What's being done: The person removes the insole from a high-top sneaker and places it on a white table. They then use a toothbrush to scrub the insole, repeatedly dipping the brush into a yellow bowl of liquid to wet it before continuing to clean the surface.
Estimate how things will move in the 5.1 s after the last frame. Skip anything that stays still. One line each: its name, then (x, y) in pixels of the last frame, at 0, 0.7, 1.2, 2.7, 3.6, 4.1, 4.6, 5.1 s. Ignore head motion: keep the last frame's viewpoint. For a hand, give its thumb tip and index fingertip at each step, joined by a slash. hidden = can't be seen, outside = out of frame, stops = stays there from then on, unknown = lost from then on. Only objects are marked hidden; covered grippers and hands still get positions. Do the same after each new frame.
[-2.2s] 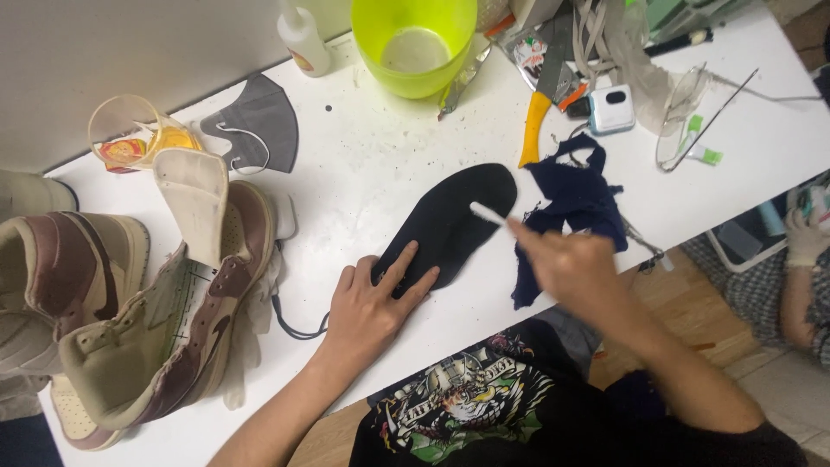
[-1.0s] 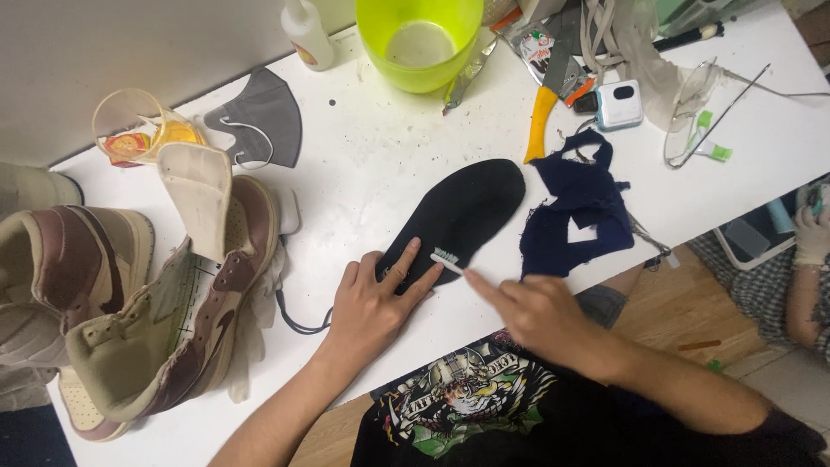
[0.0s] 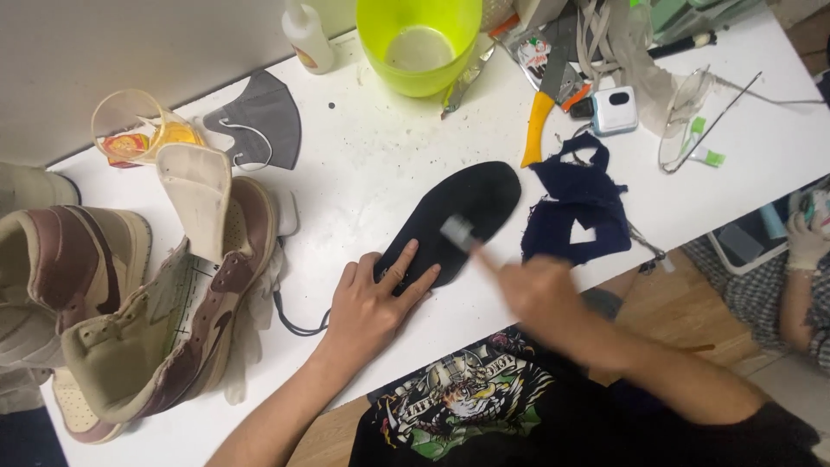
white toothbrush: (476, 250) (490, 224) (470, 265) (504, 189) (452, 224) (464, 200) (436, 224) (492, 189)
right hand: (506, 275)/(491, 272) (508, 254)/(502, 252) (507, 265)/(500, 263) (517, 218)/(500, 206) (484, 230)/(456, 208) (486, 228)/(455, 202) (472, 232)/(443, 211) (501, 222)/(476, 195)

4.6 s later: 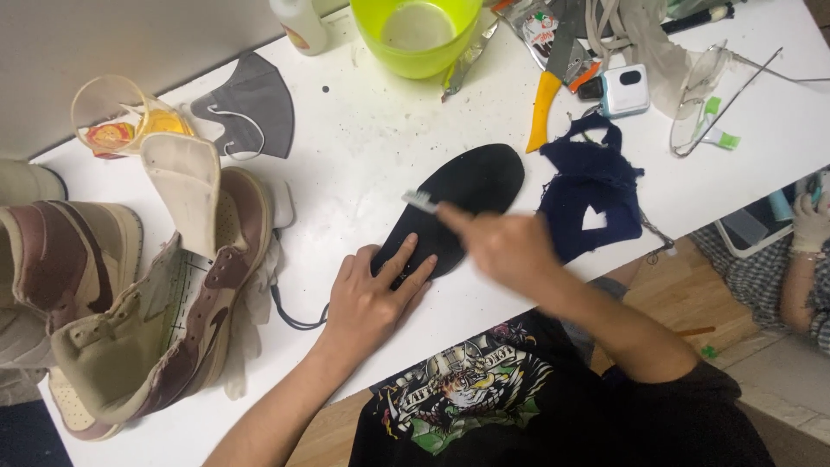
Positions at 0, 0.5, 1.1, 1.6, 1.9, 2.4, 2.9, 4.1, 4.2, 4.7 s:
white toothbrush: (440, 211) (498, 175) (511, 175) (453, 245) (450, 255) (523, 187) (464, 261) (540, 197) (491, 256) (551, 199)
right hand: (477, 220)/(447, 198) (508, 210)/(482, 181) (515, 202)/(502, 191) (494, 249)/(460, 238) (495, 260)/(474, 248) (538, 223)/(516, 210) (515, 267)/(480, 255) (555, 239)/(539, 232) (536, 273)/(506, 258) (568, 235)/(546, 220)

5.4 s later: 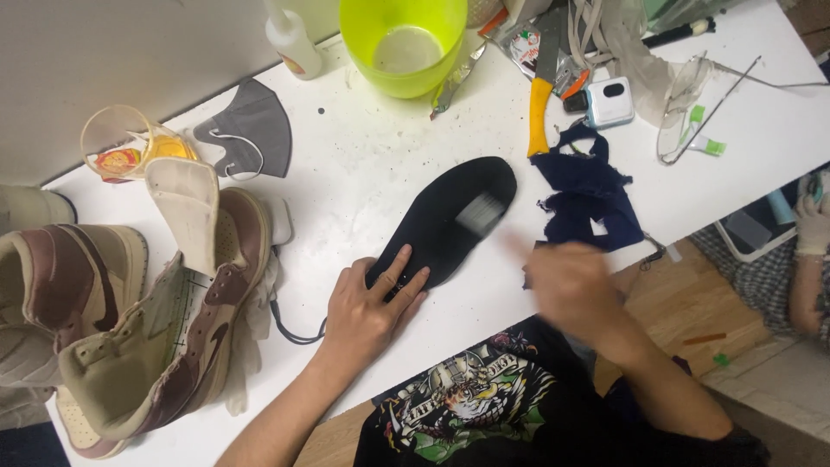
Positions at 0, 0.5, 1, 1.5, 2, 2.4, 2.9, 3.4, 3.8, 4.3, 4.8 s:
white toothbrush: (502, 233) (516, 194) (482, 226) (445, 252) (488, 197) (456, 225) (486, 183) (433, 233) (477, 181) (463, 222) (476, 182)
right hand: (536, 257)/(507, 237) (535, 233)/(525, 239) (519, 232)/(486, 219) (485, 258)/(460, 248) (514, 224)/(482, 207) (486, 246)/(463, 234) (502, 215)/(484, 206) (475, 235)/(442, 216) (500, 206)/(473, 187) (488, 238)/(462, 228) (493, 219)/(466, 193)

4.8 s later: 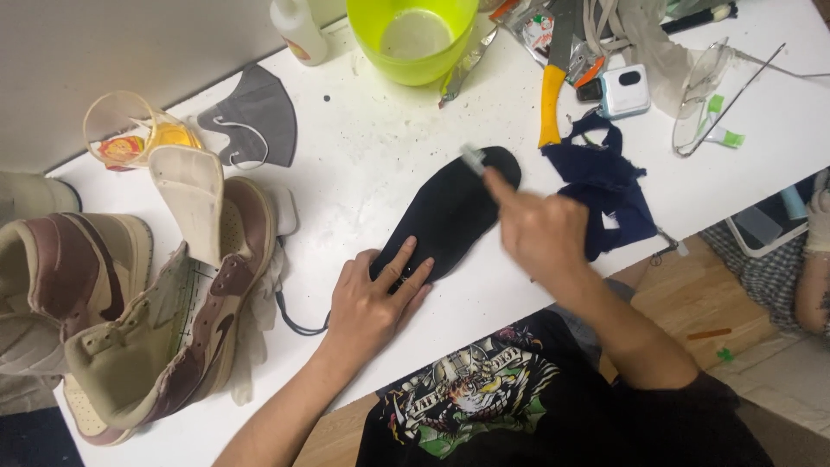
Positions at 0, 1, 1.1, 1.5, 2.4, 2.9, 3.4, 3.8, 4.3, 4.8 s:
white toothbrush: (486, 174) (489, 174) (453, 210) (479, 180) (489, 245) (494, 249) (484, 255) (568, 168) (529, 234) (529, 235)
right hand: (503, 212)/(476, 185) (507, 216)/(475, 190) (484, 232)/(454, 211) (499, 213)/(474, 192) (524, 261)/(503, 254) (530, 263)/(511, 254) (529, 262)/(521, 268) (566, 218)/(552, 209) (554, 242)/(513, 240) (552, 240)/(511, 241)

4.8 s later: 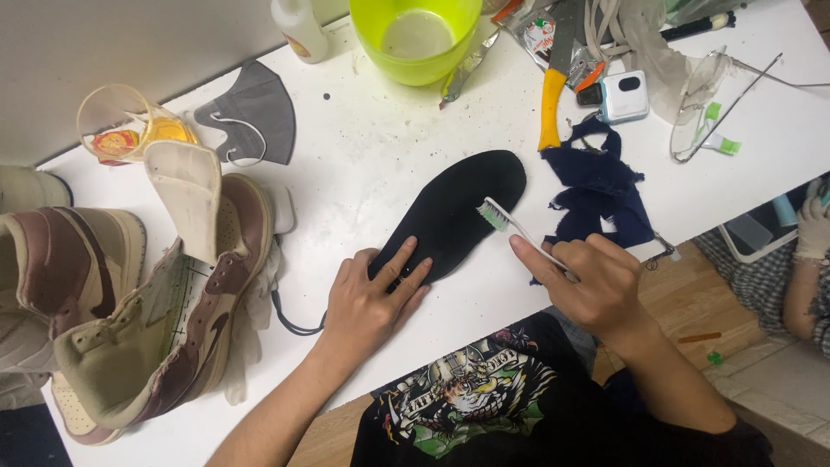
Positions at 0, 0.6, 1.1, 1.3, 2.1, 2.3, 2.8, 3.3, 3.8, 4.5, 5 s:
black insole: (447, 217) (447, 219) (457, 230) (454, 255) (458, 266) (458, 268) (488, 271) (466, 226) (452, 242) (442, 248) (439, 251)
white toothbrush: (527, 237) (504, 219) (516, 211) (510, 219) (515, 253) (522, 261) (523, 288) (524, 246) (497, 248) outside outside
left hand: (423, 282)/(430, 261) (426, 284)/(429, 260) (421, 285)/(427, 268) (412, 309)/(427, 284) (418, 210)/(501, 190) (417, 222)/(489, 210) (461, 235)/(496, 207) (458, 308)/(416, 222) (443, 308)/(392, 241) (435, 319)/(368, 264) (434, 321)/(377, 267)
right hand: (550, 243)/(509, 243) (524, 233)/(494, 220) (530, 234)/(511, 214) (528, 238)/(509, 222) (535, 273)/(516, 263) (539, 285)/(530, 282) (544, 298)/(526, 289) (523, 251)/(519, 245) (501, 257)/(503, 249) outside outside

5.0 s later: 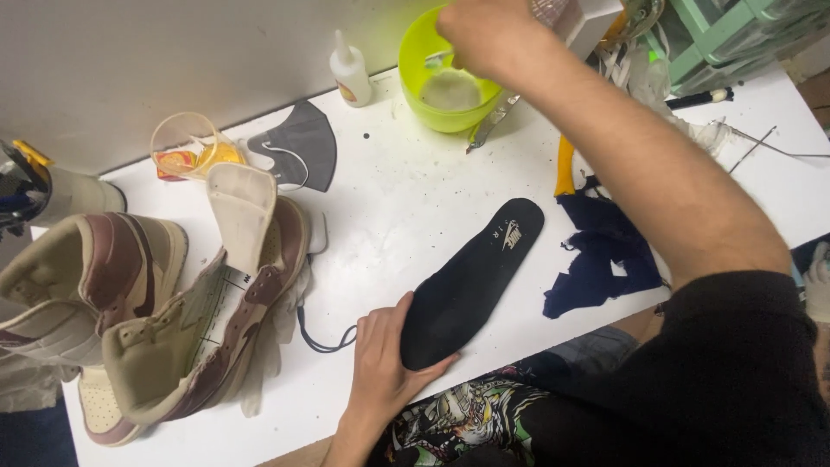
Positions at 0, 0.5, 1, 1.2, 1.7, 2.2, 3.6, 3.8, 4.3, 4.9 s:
black insole: (467, 285) (469, 286) (468, 285) (467, 287) (466, 282) (461, 282) hidden (419, 290) (460, 295) (451, 291)
white toothbrush: (449, 53) (447, 93) (442, 85) (455, 66) (500, 83) (498, 76) (500, 86) (487, 85) (485, 83) (484, 79)
right hand: (469, 59)/(468, 47) (470, 72)/(462, 68) (473, 71)/(467, 74) (510, 64)/(494, 81) (509, 95)/(505, 74) (503, 96)/(504, 68) (519, 121)/(515, 80) (498, 123)/(509, 80) (496, 129)/(509, 82) (502, 120)/(505, 81)

